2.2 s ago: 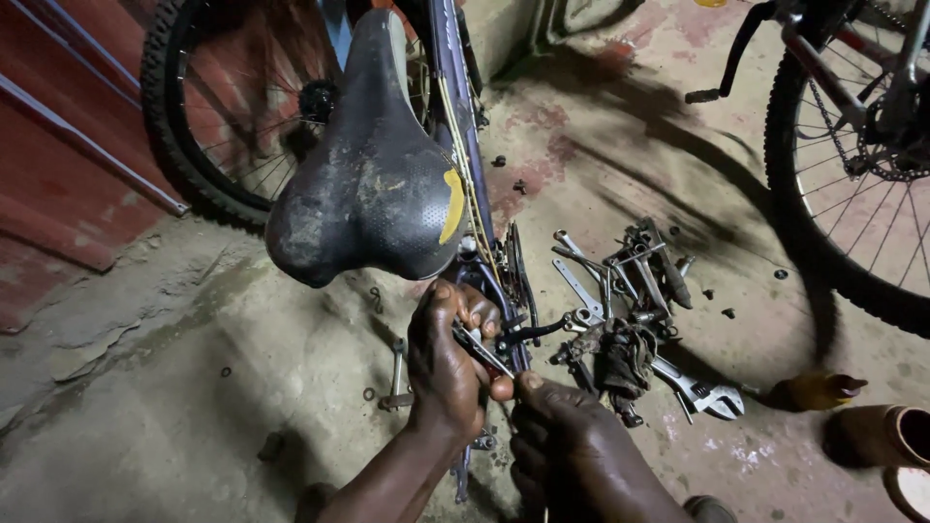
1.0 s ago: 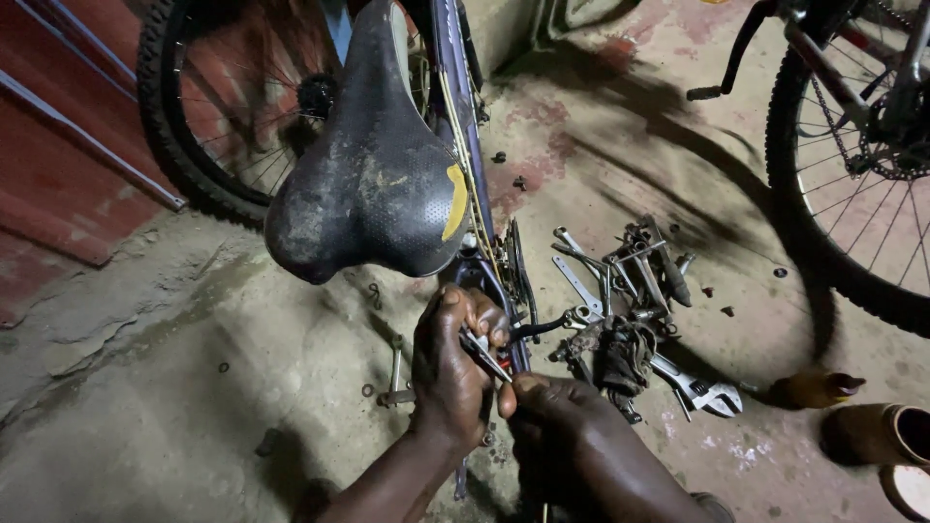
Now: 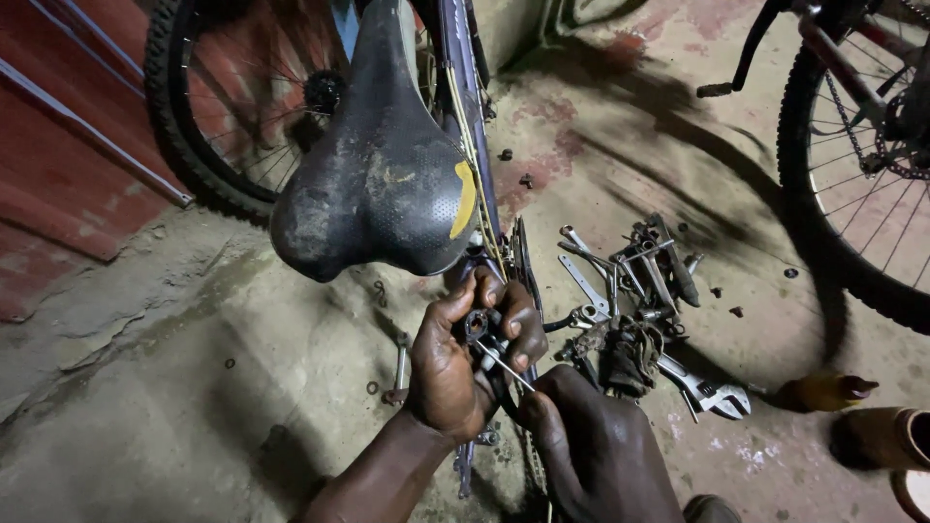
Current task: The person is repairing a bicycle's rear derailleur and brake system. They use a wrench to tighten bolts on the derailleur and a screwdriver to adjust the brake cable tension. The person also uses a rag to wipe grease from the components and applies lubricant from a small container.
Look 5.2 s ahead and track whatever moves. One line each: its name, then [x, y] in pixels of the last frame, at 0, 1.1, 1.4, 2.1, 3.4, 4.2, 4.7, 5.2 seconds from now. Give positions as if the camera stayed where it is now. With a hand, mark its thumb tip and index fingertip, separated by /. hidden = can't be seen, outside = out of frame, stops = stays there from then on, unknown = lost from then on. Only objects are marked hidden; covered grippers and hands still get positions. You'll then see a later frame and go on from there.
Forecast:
metal V-brake arm with pad: [493, 360] [570, 358] [615, 365] [835, 445] [793, 444] [789, 445] [753, 445] [644, 413]
thin screwdriver with dark handle: [529, 388] [668, 303] [721, 352] outside outside outside outside outside
left hand: [471, 289]/[482, 305] [548, 290]/[590, 303] [597, 296]/[639, 319] [817, 372]/[859, 410] [780, 384]/[808, 417] [776, 389]/[806, 420] [740, 391]/[767, 421] [626, 356]/[663, 381]
right hand: [539, 407]/[540, 431] [696, 318]/[680, 311] [758, 362]/[741, 347] outside outside outside outside outside

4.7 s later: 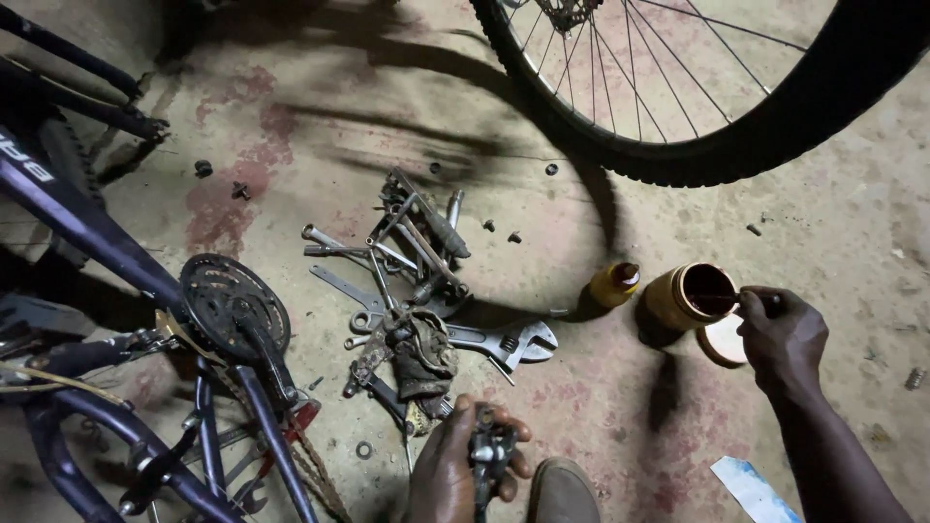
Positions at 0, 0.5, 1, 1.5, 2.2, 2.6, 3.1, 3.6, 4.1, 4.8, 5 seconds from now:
metal V-brake arm with pad: [487, 465] outside outside outside outside outside outside outside outside outside outside
thin screwdriver with dark handle: [738, 298] [702, 360] outside outside outside outside outside outside outside outside outside
left hand: [459, 402]/[500, 419] [265, 472]/[333, 473] outside outside outside outside outside outside outside outside outside
right hand: [747, 298]/[745, 299] [729, 390]/[699, 371] outside outside outside outside outside outside outside outside outside

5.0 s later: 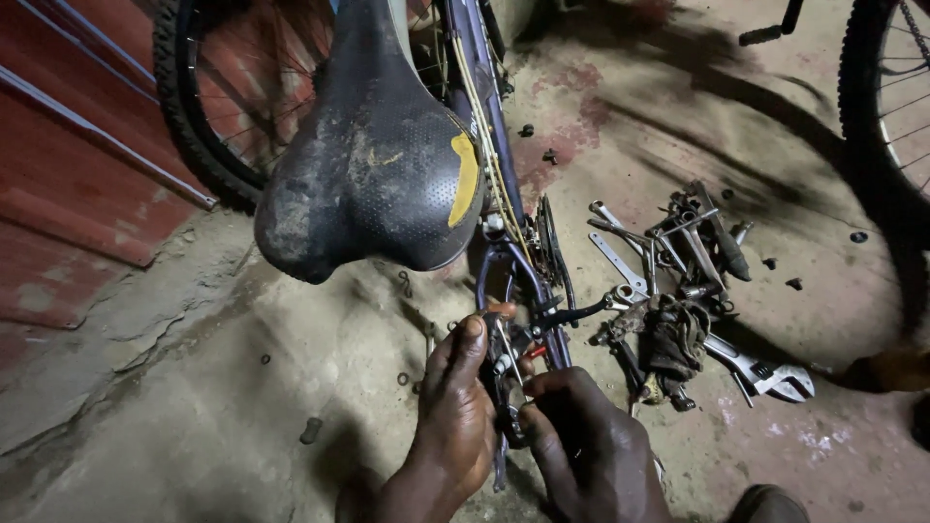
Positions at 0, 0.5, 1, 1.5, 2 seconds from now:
thin screwdriver with dark handle: [522, 385] [521, 403] [548, 384] stops
right hand: [535, 419]/[530, 404] [543, 432]/[530, 437] [564, 406]/[555, 401] [554, 423]/[551, 411] [563, 410]/[559, 402]

